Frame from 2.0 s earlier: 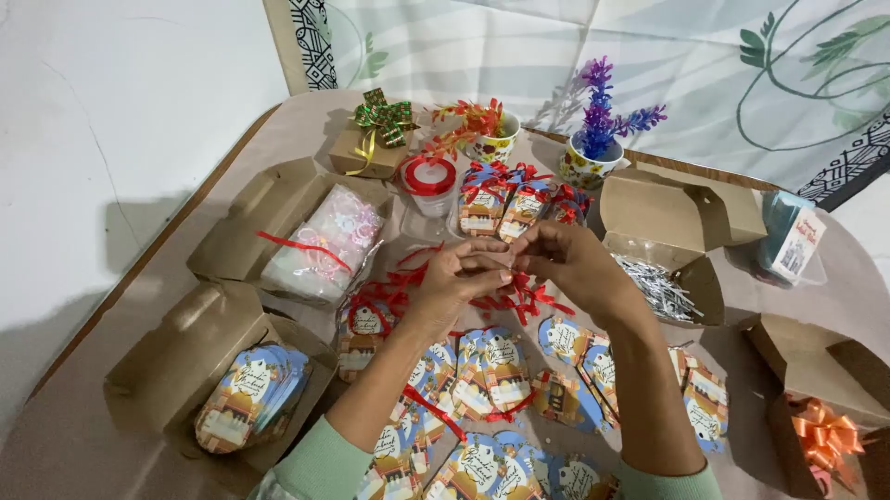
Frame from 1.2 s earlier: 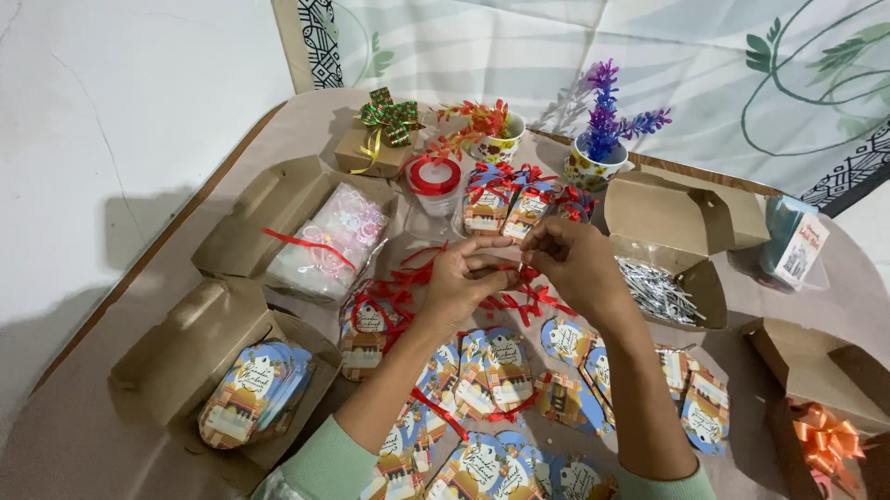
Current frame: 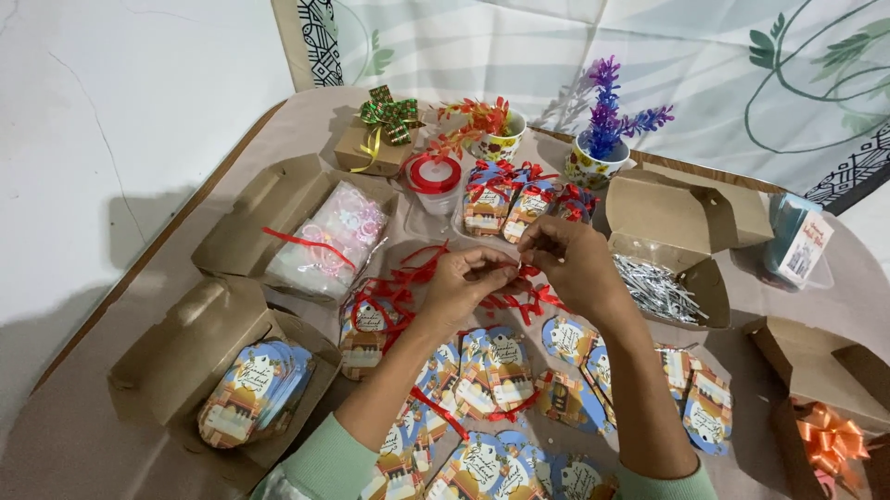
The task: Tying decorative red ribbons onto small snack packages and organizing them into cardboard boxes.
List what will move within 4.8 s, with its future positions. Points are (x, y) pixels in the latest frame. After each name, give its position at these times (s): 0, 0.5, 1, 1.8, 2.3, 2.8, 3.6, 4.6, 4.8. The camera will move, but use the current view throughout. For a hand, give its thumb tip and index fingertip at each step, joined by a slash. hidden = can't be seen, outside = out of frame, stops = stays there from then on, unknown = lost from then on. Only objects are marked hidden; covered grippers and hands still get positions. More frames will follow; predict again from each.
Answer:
left hand: (518, 272)/(517, 262) (515, 269)/(512, 261) (521, 272)/(512, 264) (512, 265)/(503, 258) (515, 267)/(505, 256) (505, 272)/(507, 259) (505, 273)/(492, 250) stops
right hand: (533, 255)/(514, 245) (535, 259)/(512, 245) (532, 258)/(512, 248) (525, 255)/(513, 247) (526, 248)/(518, 248) (516, 250)/(508, 254) (518, 249)/(509, 252) (518, 261)/(504, 255) (513, 261)/(504, 256)

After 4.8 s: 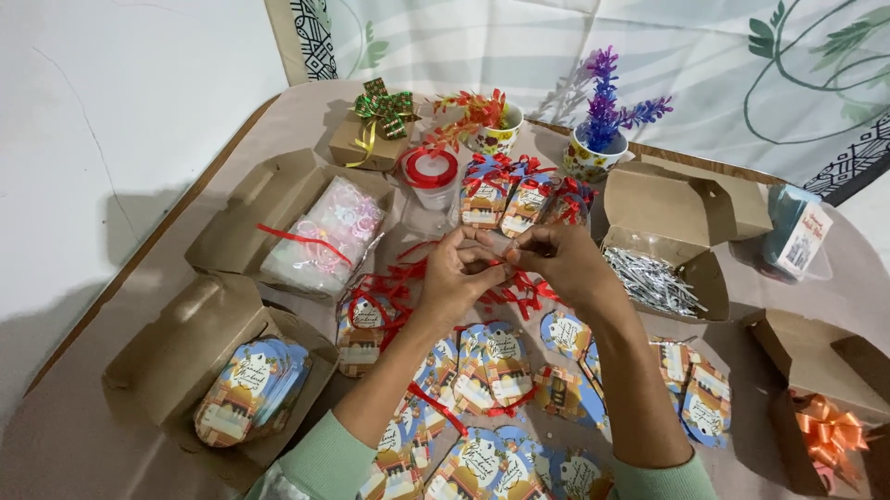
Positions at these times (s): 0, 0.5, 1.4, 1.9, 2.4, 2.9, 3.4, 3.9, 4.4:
blue and brown printed gift tag: (506, 364) (506, 364) (506, 364) (506, 364) (506, 364) (506, 364) (502, 332) (505, 250) (510, 247)
small red ribbon bow: (505, 264) (507, 265) (511, 266) (511, 260) (523, 253) (523, 250) (526, 246) (514, 253) (516, 259)
silver twist tie: (505, 253) (507, 252) (504, 250) (515, 245) (529, 239) (529, 237) (530, 231) (516, 224) (514, 230)
left hand: (509, 265)/(491, 239) (513, 268)/(493, 240) (510, 263)/(491, 238) (497, 253)/(495, 224) (506, 325)/(498, 307) (489, 344)/(489, 323) (488, 298)/(495, 286) (492, 230)/(493, 208) (511, 240)/(518, 217)
right hand: (511, 256)/(501, 251) (512, 256)/(506, 257) (503, 243)/(499, 246) (517, 242)/(508, 238) (533, 240)/(523, 233) (534, 235)/(525, 233) (530, 226)/(525, 231) (507, 239)/(498, 242) (513, 239)/(504, 238)

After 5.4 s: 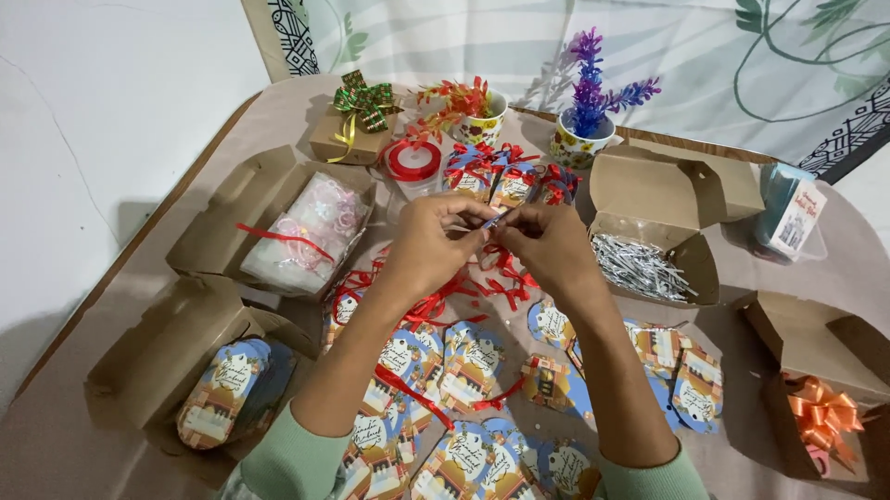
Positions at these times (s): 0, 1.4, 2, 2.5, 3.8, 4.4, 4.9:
blue and brown printed gift tag: (488, 239) (481, 243) (478, 243) (476, 248) (479, 263) (480, 258) (482, 254)
small red ribbon bow: (499, 250) (494, 223) (493, 219) (495, 218) (498, 220) (500, 219) (497, 211)
left hand: (486, 234)/(497, 212) (484, 221)/(494, 201) (481, 214)/(491, 199) (478, 212)/(492, 205) (481, 230)/(484, 196) (484, 231)/(482, 200) (479, 220)/(478, 197)
right hand: (496, 228)/(488, 227) (494, 228)/(491, 216) (496, 233)/(489, 210) (499, 230)/(498, 202) (488, 235)/(484, 211) stops

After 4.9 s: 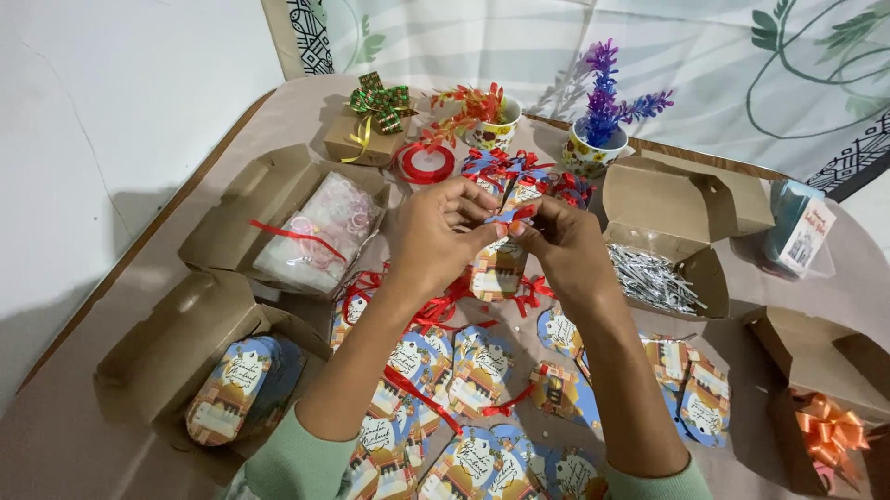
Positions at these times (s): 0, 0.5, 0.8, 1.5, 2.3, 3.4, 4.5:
blue and brown printed gift tag: (499, 260) (497, 259) (499, 260) (497, 255) (502, 261) (501, 265) (491, 237)
small red ribbon bow: (513, 218) (506, 220) (508, 221) (508, 215) (515, 216) (502, 216) (493, 202)
left hand: (496, 226)/(496, 204) (493, 211)/(491, 200) (492, 214)/(494, 203) (490, 211)/(493, 199) (499, 221)/(499, 200) (491, 226)/(495, 194) (472, 223)/(469, 172)
right hand: (513, 230)/(504, 217) (510, 233)/(500, 219) (514, 231)/(506, 220) (516, 222)/(508, 220) (509, 228)/(503, 228) (491, 246)/(484, 238) (509, 220)/(505, 210)

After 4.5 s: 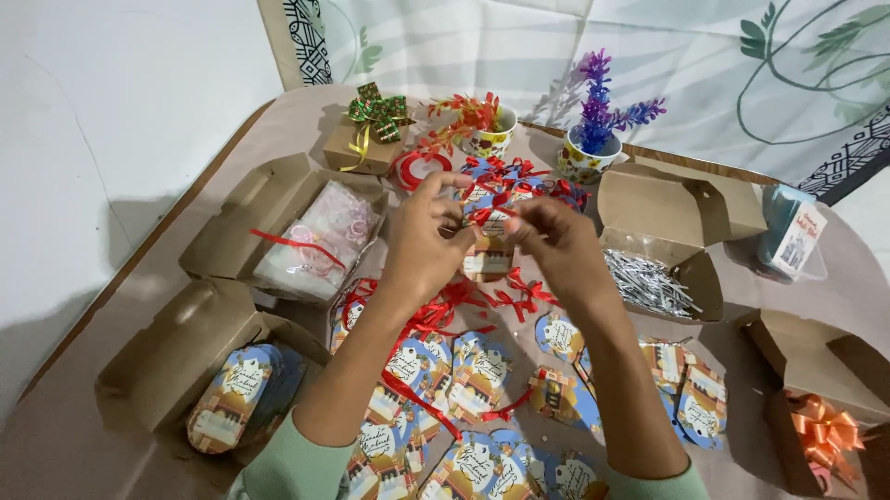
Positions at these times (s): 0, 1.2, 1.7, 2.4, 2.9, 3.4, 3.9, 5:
blue and brown printed gift tag: (489, 243) (515, 244) (540, 226) (522, 211) (491, 211) (509, 218) (512, 219) (529, 211)
small red ribbon bow: (491, 208) (528, 216) (559, 198) (536, 187) (502, 184) (505, 185) (507, 182) (539, 189)
left hand: (471, 230)/(468, 179) (487, 260)/(492, 223) (509, 283)/(508, 277) (532, 299)/(525, 297) (522, 298)/(525, 292) (532, 295)/(531, 294) (535, 295)/(534, 296) (540, 299)/(533, 299)
right hand: (507, 226)/(503, 216) (552, 221)/(545, 217) (590, 202)/(585, 206) (556, 195)/(557, 189) (514, 196)/(508, 188) (512, 195)/(507, 196) (512, 196)/(509, 196) (619, 206)/(621, 199)

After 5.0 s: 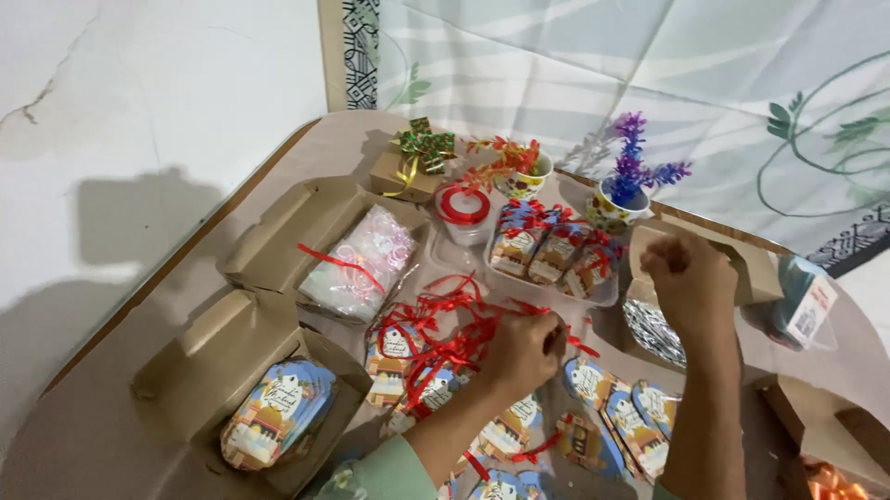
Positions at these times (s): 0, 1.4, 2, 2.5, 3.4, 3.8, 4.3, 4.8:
silver twist tie: hidden hidden (673, 318) (683, 309) (634, 274) (564, 283) (568, 282) (585, 278)
left hand: (566, 339)/(560, 339) (560, 320)/(560, 328) (560, 323)/(559, 330) (559, 320)/(559, 329) (582, 306)/(577, 296) (563, 275)/(558, 271) (575, 262)/(576, 258) (562, 285)/(560, 274)
right hand: (648, 259)/(650, 252) (681, 325)/(673, 323) (686, 317)/(682, 318) (702, 317)/(691, 311) (642, 287)/(640, 281) (575, 295)/(563, 287) (575, 295)/(562, 289) (608, 296)/(597, 292)

